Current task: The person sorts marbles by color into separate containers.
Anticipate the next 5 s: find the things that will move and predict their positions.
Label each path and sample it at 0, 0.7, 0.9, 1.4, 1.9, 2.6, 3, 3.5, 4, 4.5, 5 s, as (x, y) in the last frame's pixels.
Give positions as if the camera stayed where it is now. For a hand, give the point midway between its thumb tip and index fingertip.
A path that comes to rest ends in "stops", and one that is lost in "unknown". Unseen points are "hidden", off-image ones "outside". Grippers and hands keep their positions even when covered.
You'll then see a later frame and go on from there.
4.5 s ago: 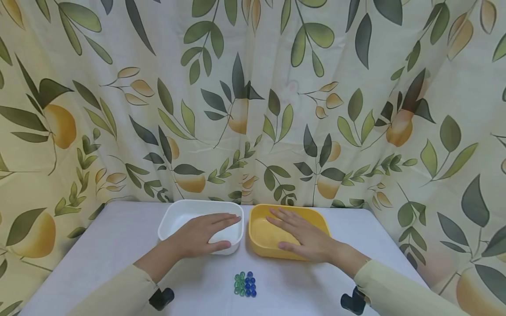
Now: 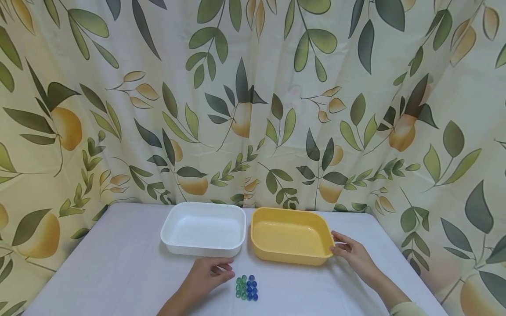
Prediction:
left hand: (244, 266) (247, 268) (248, 270) (249, 274) (250, 278) (251, 280) (250, 281) (250, 277) (248, 275) (248, 272) (248, 267)

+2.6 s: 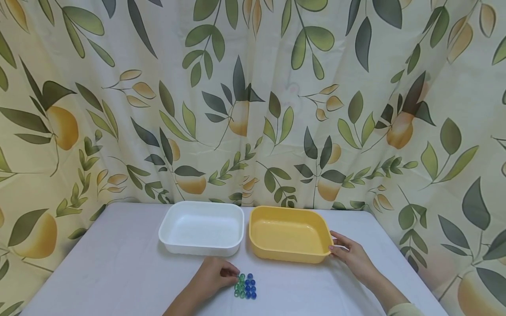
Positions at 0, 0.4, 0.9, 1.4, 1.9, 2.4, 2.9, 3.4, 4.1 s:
green glass marble: (238, 277) (237, 277) (237, 276) (237, 275) (236, 274) (237, 270) (242, 266) (246, 252) (253, 234)
left hand: (249, 279) (249, 279) (248, 276) (247, 273) (246, 270) (246, 266) (253, 263) (255, 249) (261, 231)

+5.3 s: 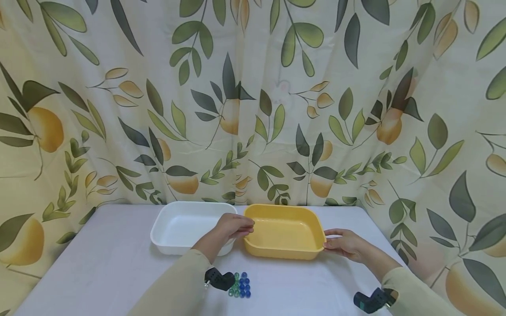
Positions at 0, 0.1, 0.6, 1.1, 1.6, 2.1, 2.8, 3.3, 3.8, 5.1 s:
green glass marble: (253, 225) (254, 224) (256, 224) (255, 221) (288, 222) stops
left hand: (262, 223) (262, 223) (262, 222) (261, 221) (260, 221) (258, 223) (255, 232) (246, 245) (236, 266) (247, 273)

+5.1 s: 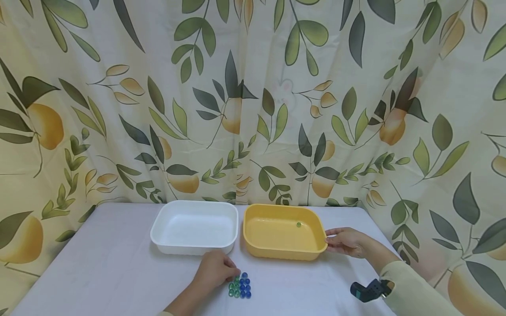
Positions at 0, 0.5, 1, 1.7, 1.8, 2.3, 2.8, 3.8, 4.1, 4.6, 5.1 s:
green glass marble: (237, 275) (238, 276) (236, 276) (232, 272) (232, 271) (239, 267) (247, 257) (259, 235) (261, 233) (263, 227) (311, 233)
left hand: (248, 273) (248, 275) (246, 274) (243, 270) (243, 269) (249, 266) (257, 254) (266, 231) (267, 229) (269, 225) (267, 222)

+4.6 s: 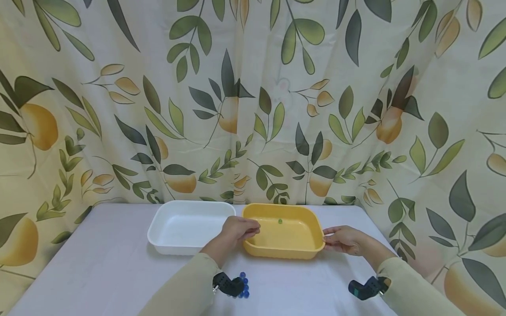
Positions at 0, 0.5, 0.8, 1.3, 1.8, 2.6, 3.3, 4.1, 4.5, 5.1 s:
green glass marble: (259, 227) (306, 233) (306, 233) (306, 233) (306, 233) (306, 233) (306, 233) hidden hidden hidden
left hand: (266, 224) (265, 222) (265, 222) (266, 224) (268, 228) (254, 238) (234, 259) (236, 277) (239, 281) (239, 283)

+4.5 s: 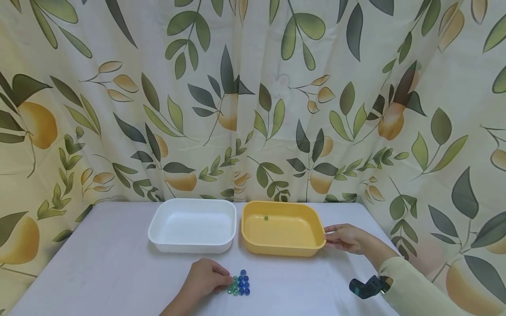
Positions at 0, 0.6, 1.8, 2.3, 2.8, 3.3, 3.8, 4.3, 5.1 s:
green glass marble: (230, 283) (231, 282) (229, 280) (230, 275) (238, 265) (244, 251) (251, 239) (251, 229) (252, 220)
left hand: (240, 279) (240, 281) (238, 278) (238, 272) (247, 262) (254, 247) (259, 237) (259, 226) (259, 219)

